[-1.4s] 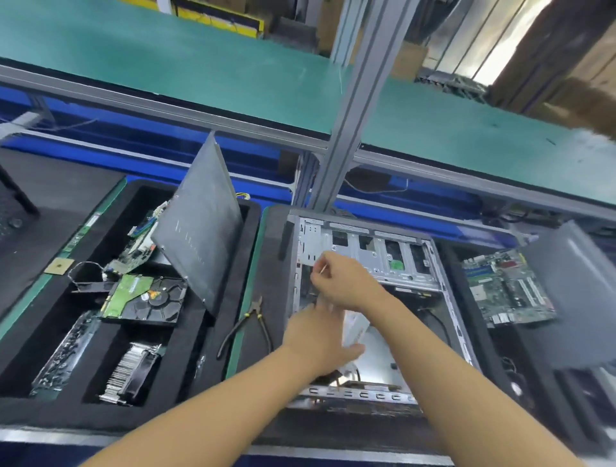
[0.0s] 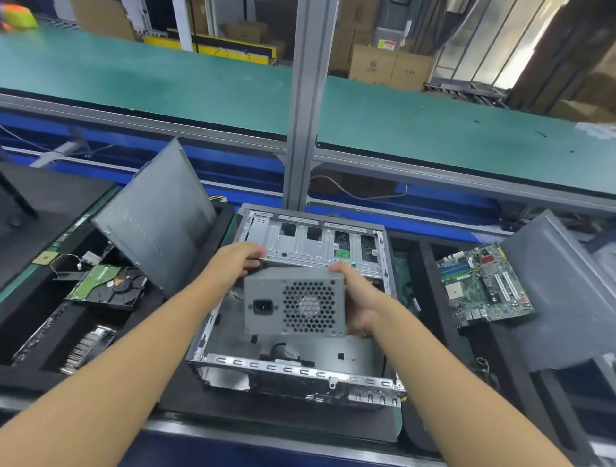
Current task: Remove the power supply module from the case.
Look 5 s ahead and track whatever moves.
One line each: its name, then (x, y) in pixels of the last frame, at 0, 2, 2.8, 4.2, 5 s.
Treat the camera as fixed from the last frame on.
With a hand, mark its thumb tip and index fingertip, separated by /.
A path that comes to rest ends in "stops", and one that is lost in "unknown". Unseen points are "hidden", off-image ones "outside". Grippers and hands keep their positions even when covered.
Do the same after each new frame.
grey metal power supply with cables: (295, 303) (436, 191) (423, 202) (419, 205) (486, 203)
left hand: (261, 249)/(270, 256) (373, 195)/(382, 209) (298, 279)/(318, 264) (307, 250)/(306, 245) (396, 214)/(415, 240)
right hand: (322, 272)/(319, 292) (452, 200)/(423, 209) (439, 212)/(399, 215) (452, 202)/(426, 207) (546, 188)/(521, 193)

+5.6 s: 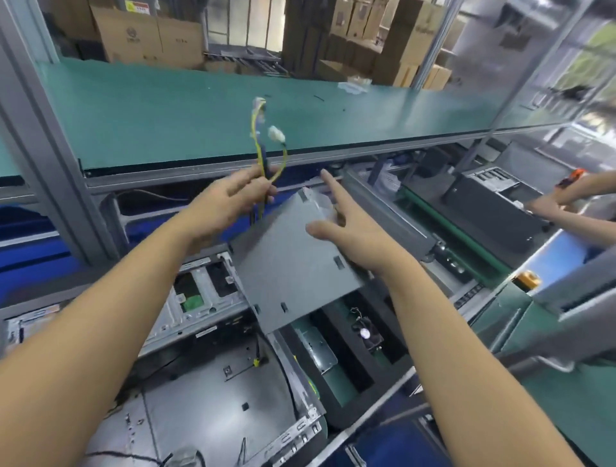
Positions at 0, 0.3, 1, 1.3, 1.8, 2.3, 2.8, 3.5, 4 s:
grey metal power supply with cables: (294, 260) (289, 276) (322, 215) (324, 210) (313, 222) (311, 225) (285, 234) (267, 251) (264, 255)
left hand: (269, 176)/(279, 171) (310, 238)/(314, 198) (261, 203)/(262, 201) (271, 277)/(266, 275) (258, 263)/(247, 242) (272, 280)/(267, 272) (290, 310)/(287, 306) (299, 305)/(277, 288) (298, 293)/(285, 283)
right hand: (304, 224)/(318, 167) (298, 249)/(315, 191) (327, 196)/(339, 168) (327, 193)/(344, 174) (312, 208)/(326, 187) (310, 211)/(323, 188) (281, 221)/(289, 199) (253, 241)/(255, 218) (248, 253)/(265, 228)

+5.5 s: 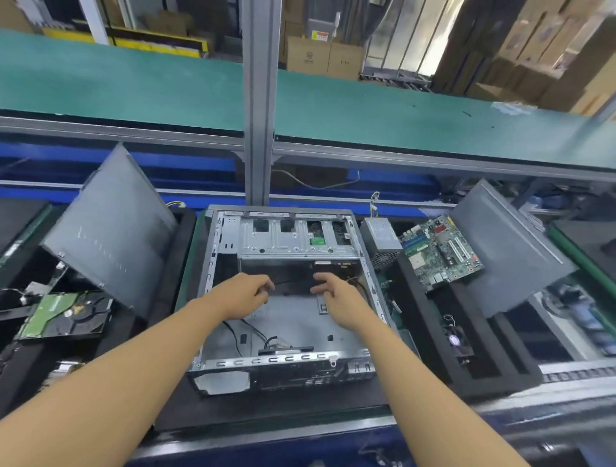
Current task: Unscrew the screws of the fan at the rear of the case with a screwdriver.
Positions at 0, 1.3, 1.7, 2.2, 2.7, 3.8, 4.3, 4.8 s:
green and yellow screwdriver: hidden (386, 317) (391, 294) (331, 402) (316, 446) (331, 422) (309, 455) (328, 458)
left hand: (266, 292)/(272, 291) (295, 325)/(287, 341) (313, 362)/(314, 330) (310, 361)/(323, 343) (311, 361)/(320, 345) (313, 362)/(319, 347) (311, 363)/(316, 339) (311, 362)/(317, 336)
right hand: (329, 291)/(315, 274) (385, 323)/(385, 327) (393, 275)/(386, 267) (330, 371)/(325, 360) (319, 410)/(314, 381) (321, 413)/(330, 390) (298, 413)/(299, 435) (319, 416)/(317, 420)

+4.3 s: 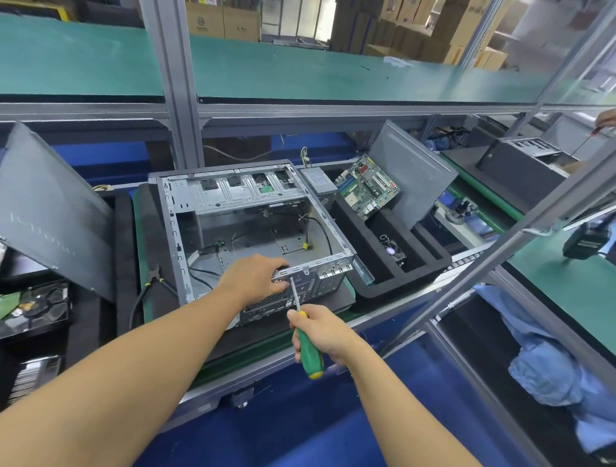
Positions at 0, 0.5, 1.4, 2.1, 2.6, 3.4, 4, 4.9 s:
green and yellow screwdriver: (305, 337) (319, 337) (316, 334) (316, 320) (320, 326) (315, 321) (314, 330) (319, 329)
right hand: (289, 312)/(294, 328) (305, 311)/(304, 317) (309, 313)/(308, 322) (313, 313)/(320, 332) (316, 321)/(295, 325) (311, 322)/(311, 333) (317, 322)/(304, 331) (318, 320)/(303, 322)

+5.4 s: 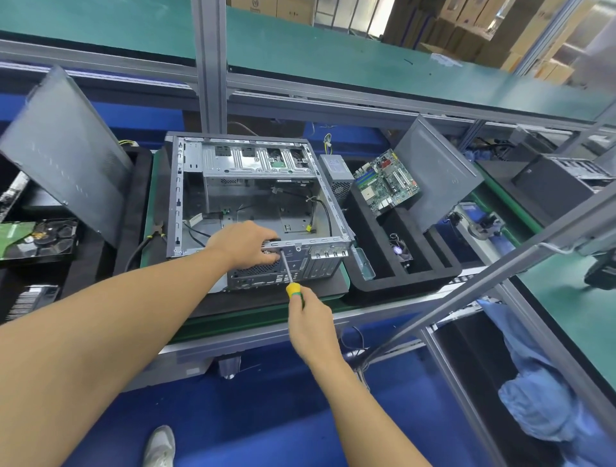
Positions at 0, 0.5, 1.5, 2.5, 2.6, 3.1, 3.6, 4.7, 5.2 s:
green and yellow screwdriver: (295, 292) (298, 304) (304, 302) (299, 305) (298, 305) (296, 292) (297, 308) (300, 306) (296, 293)
right hand: (298, 294)/(291, 301) (292, 294)/(284, 288) (295, 288)/(280, 295) (296, 294)/(274, 299) (294, 295)/(271, 301) (297, 288)/(297, 309) (292, 297)/(268, 308) (294, 294)/(273, 300) (295, 293)/(292, 311)

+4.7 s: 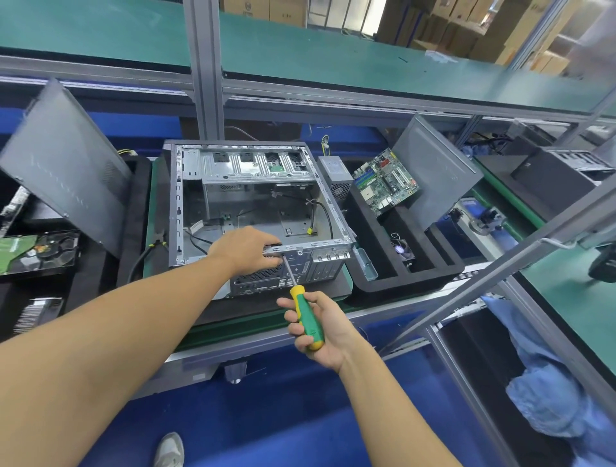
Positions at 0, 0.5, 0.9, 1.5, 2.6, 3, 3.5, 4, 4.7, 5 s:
green and yellow screwdriver: (304, 310) (299, 298) (303, 312) (303, 301) (305, 299) (304, 313) (304, 312) (303, 314) stops
right hand: (297, 298)/(277, 305) (299, 297)/(296, 316) (295, 297)/(285, 307) (300, 301)/(306, 318) (302, 296)/(310, 311) (292, 298)/(297, 307) (301, 299)/(293, 305) (296, 297)/(283, 308) (293, 298)/(291, 306) (295, 302)/(285, 308)

